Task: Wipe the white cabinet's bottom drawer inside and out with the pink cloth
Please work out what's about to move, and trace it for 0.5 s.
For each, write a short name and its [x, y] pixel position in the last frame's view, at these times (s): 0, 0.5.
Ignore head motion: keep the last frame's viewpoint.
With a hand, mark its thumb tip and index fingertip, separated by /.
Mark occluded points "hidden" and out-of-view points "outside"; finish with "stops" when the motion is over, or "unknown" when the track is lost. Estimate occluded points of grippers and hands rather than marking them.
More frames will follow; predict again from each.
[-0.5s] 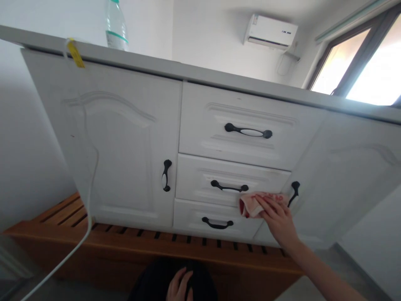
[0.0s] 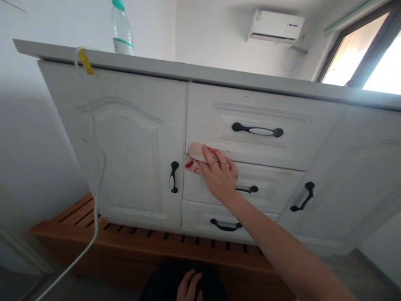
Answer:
pink patterned cloth: [202, 156] [196, 197]
right hand: [200, 173]/[196, 164] [193, 211]/[183, 201]

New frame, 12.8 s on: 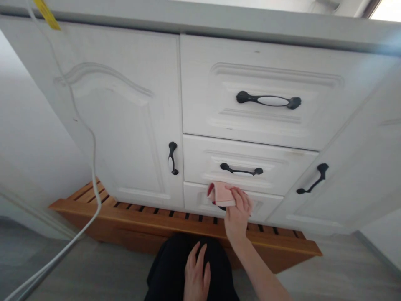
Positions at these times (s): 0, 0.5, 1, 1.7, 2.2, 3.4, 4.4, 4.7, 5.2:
pink patterned cloth: [222, 194] [180, 200] [201, 203] [241, 227] [191, 206] hidden outside outside outside
left hand: [204, 262]/[205, 245] [201, 260]/[203, 245] [201, 259]/[203, 244] [202, 261]/[204, 245] [200, 260]/[202, 244] [200, 262]/[202, 246] [264, 299]/[261, 287] [258, 289]/[255, 282] [259, 297]/[261, 292]
right hand: [230, 205]/[224, 195] [180, 207]/[174, 202] [201, 206]/[195, 204] [254, 228]/[243, 224] [190, 212]/[183, 206] unknown

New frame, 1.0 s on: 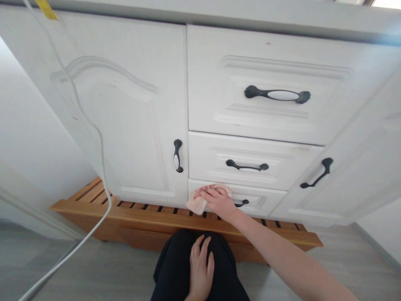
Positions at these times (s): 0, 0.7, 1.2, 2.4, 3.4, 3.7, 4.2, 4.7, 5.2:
pink patterned cloth: [206, 198] [246, 221] [195, 202] hidden outside outside outside outside outside
left hand: [207, 252]/[208, 238] [208, 253]/[209, 239] [206, 252]/[207, 238] [207, 254]/[208, 240] [273, 287]/[268, 276] [266, 278]/[262, 272] [266, 285]/[268, 280] [274, 280]/[303, 294] [278, 298]/[276, 296]
right hand: [206, 201]/[199, 200] [258, 221]/[247, 218] [195, 207]/[187, 202] unknown

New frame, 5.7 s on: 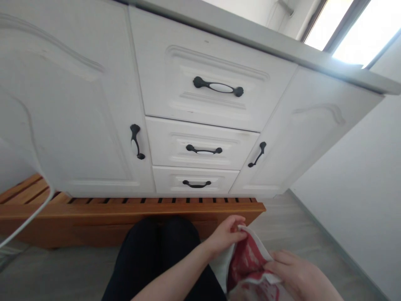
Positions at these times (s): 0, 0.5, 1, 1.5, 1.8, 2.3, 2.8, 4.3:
pink patterned cloth: [249, 268] [261, 249] [264, 260] [265, 272] [269, 262] [271, 267] [277, 263] [291, 274]
left hand: [249, 237]/[244, 223] [257, 237]/[259, 240] [267, 245]/[273, 246] [261, 244]/[263, 233] [256, 260]/[256, 241] [258, 263]/[257, 245] [249, 248]/[252, 246] [242, 251]/[248, 248]
right hand: [274, 269]/[262, 273] [270, 257]/[260, 256] [272, 251]/[264, 248] [276, 247]/[268, 245] [288, 253]/[276, 248] [301, 258]/[287, 250] [314, 260]/[297, 246] [340, 268]/[320, 252]

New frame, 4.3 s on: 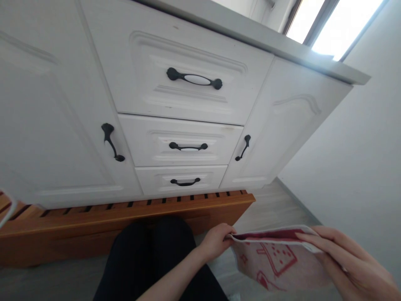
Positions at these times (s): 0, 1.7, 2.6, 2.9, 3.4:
pink patterned cloth: [276, 259] [275, 243] [241, 243] [238, 242] [237, 236]
left hand: [232, 244]/[238, 239] [225, 213]/[230, 210] [238, 225]/[238, 226] [235, 226]/[236, 227] [234, 224]/[238, 226]
right hand: [315, 249]/[298, 236] [328, 243]/[326, 227] [244, 230]/[242, 230] [242, 231]/[238, 229] [235, 242]/[236, 228]

